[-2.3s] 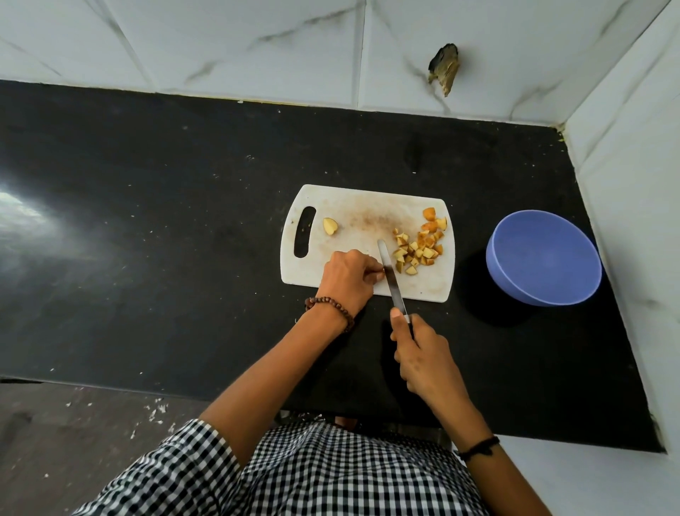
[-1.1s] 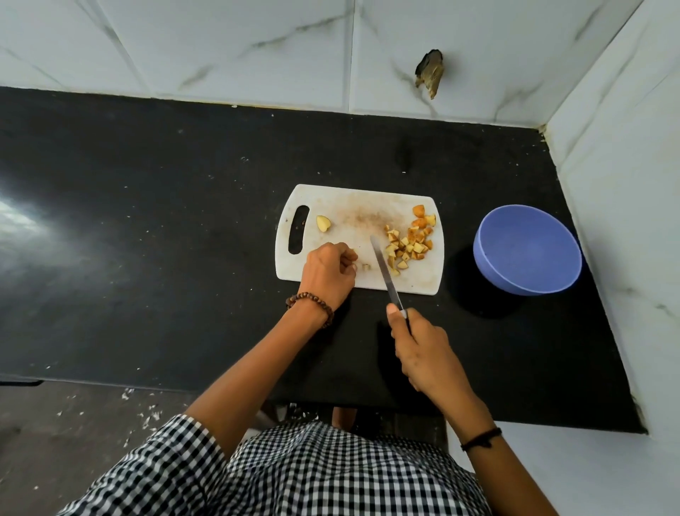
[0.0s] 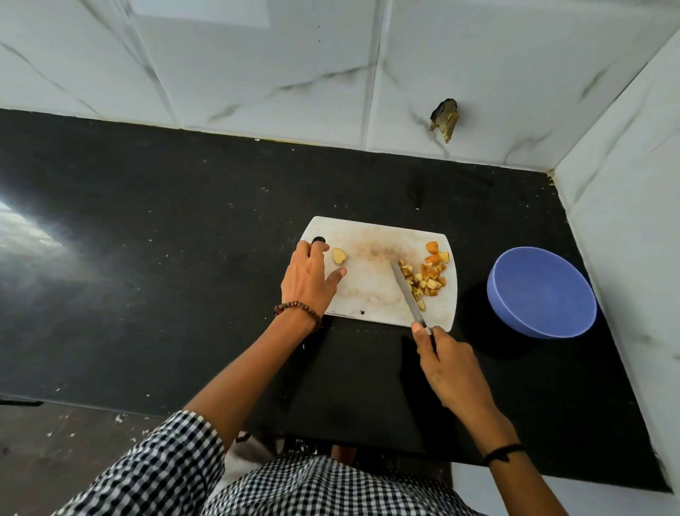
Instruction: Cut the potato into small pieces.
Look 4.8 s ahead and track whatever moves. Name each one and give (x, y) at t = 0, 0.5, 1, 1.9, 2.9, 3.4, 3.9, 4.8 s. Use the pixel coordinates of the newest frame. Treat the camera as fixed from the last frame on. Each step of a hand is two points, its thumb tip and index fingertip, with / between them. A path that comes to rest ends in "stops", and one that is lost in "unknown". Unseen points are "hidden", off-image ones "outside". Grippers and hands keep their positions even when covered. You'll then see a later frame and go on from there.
kitchen knife with black handle: (415, 311) (399, 307) (392, 302) (370, 290) (365, 308) (377, 332) (394, 314) (374, 307)
potato chunk: (339, 255) (346, 264) (341, 278) (358, 278) (358, 276) (359, 279) stops
left hand: (342, 265)/(325, 247) (348, 266)/(346, 257) (353, 286)/(339, 274) (356, 276)/(357, 270) (349, 275)/(355, 271) (351, 276)/(353, 270) (354, 278)/(353, 269) (353, 285)/(353, 279)
right hand: (415, 323)/(416, 345) (398, 319)/(398, 342) (392, 314)/(390, 339) (366, 298)/(366, 317) (357, 319)/(367, 334) (374, 342)/(381, 366) (389, 321)/(393, 346) (370, 315)/(373, 336)

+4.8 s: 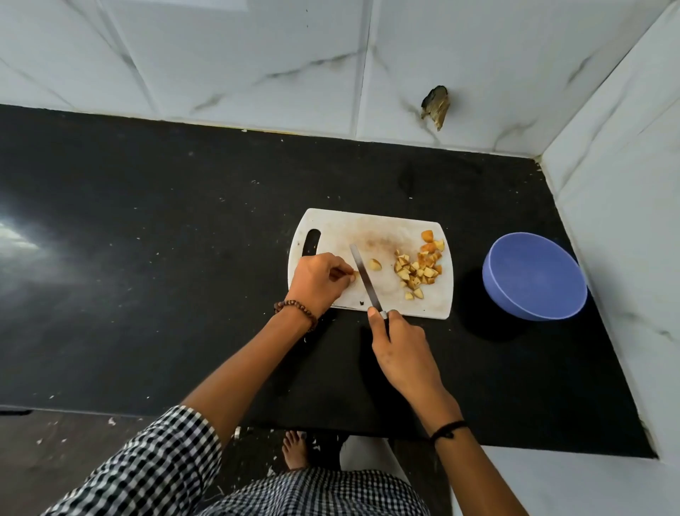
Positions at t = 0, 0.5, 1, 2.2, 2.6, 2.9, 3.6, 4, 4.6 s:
kitchen knife with black handle: (374, 298) (377, 297) (370, 296) (371, 315) (412, 328) (405, 315) (382, 307) (369, 304) (380, 298)
potato chunk: (354, 273) (358, 269) (359, 270) (372, 266) (383, 256) (371, 266) (362, 273) stops
left hand: (352, 277)/(351, 271) (356, 272)/(358, 268) (355, 272)/(357, 269) (333, 265)/(341, 259) (386, 252)/(377, 252) (374, 269)/(372, 260) (358, 269)/(358, 263) (354, 269)/(356, 265) (363, 272)/(363, 264)
right hand: (370, 306)/(374, 326) (372, 305)/(381, 319) (367, 304)/(378, 315) (366, 324)/(373, 343) (409, 342)/(414, 364) (399, 322)/(399, 346) (377, 314)/(375, 339) (366, 310)/(364, 335) (373, 305)/(382, 325)

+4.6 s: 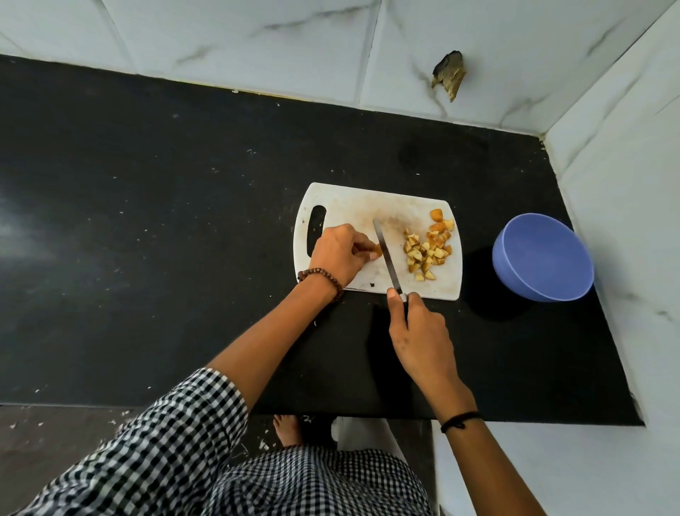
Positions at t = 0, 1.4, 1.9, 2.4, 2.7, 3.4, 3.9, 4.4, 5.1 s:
kitchen knife with black handle: (395, 280) (414, 313) (421, 290) (395, 278) (390, 276) (386, 268) (395, 295) (414, 301) (427, 286)
potato chunk: (376, 251) (377, 250) (377, 246) (380, 247) (380, 247) (379, 245) (378, 247) (387, 262) hidden
left hand: (374, 252)/(374, 244) (375, 257)/(370, 236) (381, 243)/(378, 241) (377, 246)/(378, 241) (375, 247)/(378, 243) (374, 245)/(375, 240) (373, 245)/(374, 240) (364, 256)/(373, 247) (357, 248)/(359, 237)
right hand: (390, 288)/(395, 308) (414, 327)/(417, 353) (418, 299)/(412, 325) (392, 282)/(384, 309) (387, 281)/(381, 305) (381, 272)/(383, 294) (391, 304)/(393, 323) (411, 309)/(406, 331) (425, 299)/(426, 319)

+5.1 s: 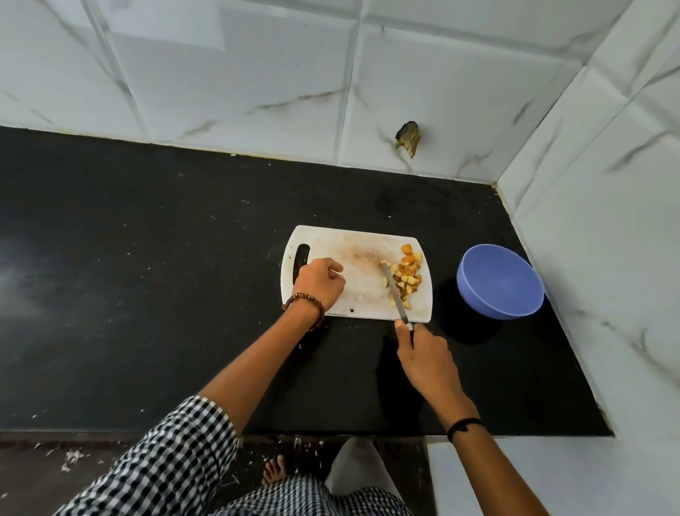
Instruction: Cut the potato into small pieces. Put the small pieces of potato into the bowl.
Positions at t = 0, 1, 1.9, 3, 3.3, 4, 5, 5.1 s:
kitchen knife with black handle: (402, 310) (381, 331) (352, 299) stops
bunch of diced potato pieces: (405, 277) (405, 277) (395, 280) (402, 276) (402, 276) (402, 276) (433, 251) (455, 244)
left hand: (338, 277)/(339, 269) (341, 281)/(346, 276) (361, 260)/(363, 251) (371, 277)/(375, 257) (386, 291)/(376, 253) (400, 301)/(395, 252) (427, 256)/(424, 243) (448, 250)/(445, 238)
right hand: (398, 318)/(402, 339) (381, 337)/(367, 358) (393, 265)/(402, 261) (428, 249)/(420, 242) (417, 248)/(414, 246) (406, 306)/(404, 250) (428, 269)/(429, 245) (447, 262)/(450, 240)

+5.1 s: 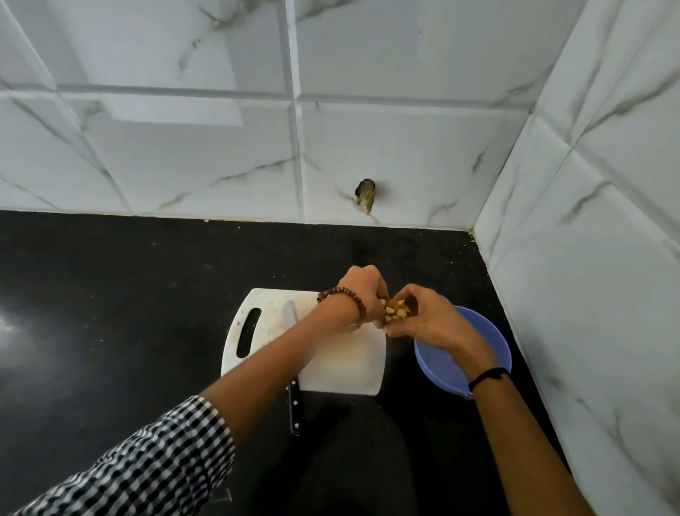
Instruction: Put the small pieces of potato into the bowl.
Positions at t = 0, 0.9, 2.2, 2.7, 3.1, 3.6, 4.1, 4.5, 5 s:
bunch of diced potato pieces: (396, 310) (451, 366) stops
left hand: (386, 317)/(387, 302) (420, 322)/(430, 317) (343, 345)/(346, 335) (332, 351)/(340, 341) (384, 321)/(390, 313) (438, 344)/(452, 338) (335, 343)/(338, 327) (330, 349)/(334, 328) (338, 334)/(340, 327)
right hand: (384, 331)/(390, 305) (436, 327)/(433, 317) (341, 356)/(347, 331) (338, 354)/(344, 342) (385, 332)/(390, 315) (468, 340)/(463, 344) (362, 346)/(361, 333) (330, 355)/(342, 338) (341, 343)/(339, 331)

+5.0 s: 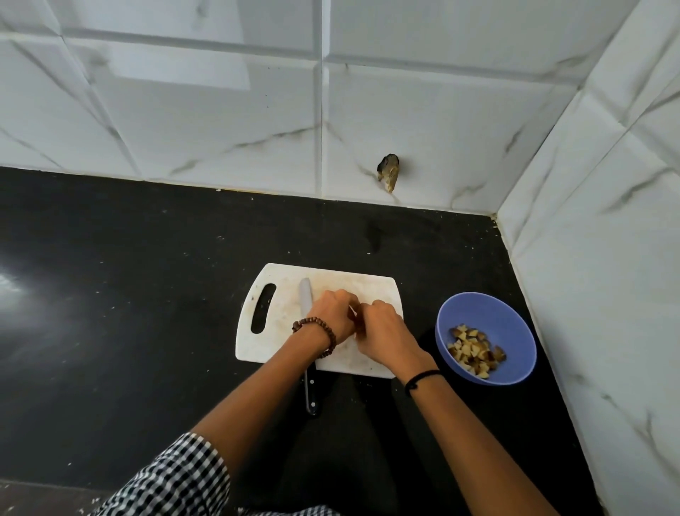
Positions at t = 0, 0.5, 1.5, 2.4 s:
kitchen knife with black handle: (308, 349) (308, 349) (308, 349) (323, 353)
left hand: (356, 314)/(358, 307) (346, 326)/(355, 318) (422, 318)/(428, 313) (300, 333)/(303, 331)
right hand: (358, 323)/(355, 311) (353, 325)/(363, 322) (458, 310)/(455, 309) (314, 356)/(330, 347)

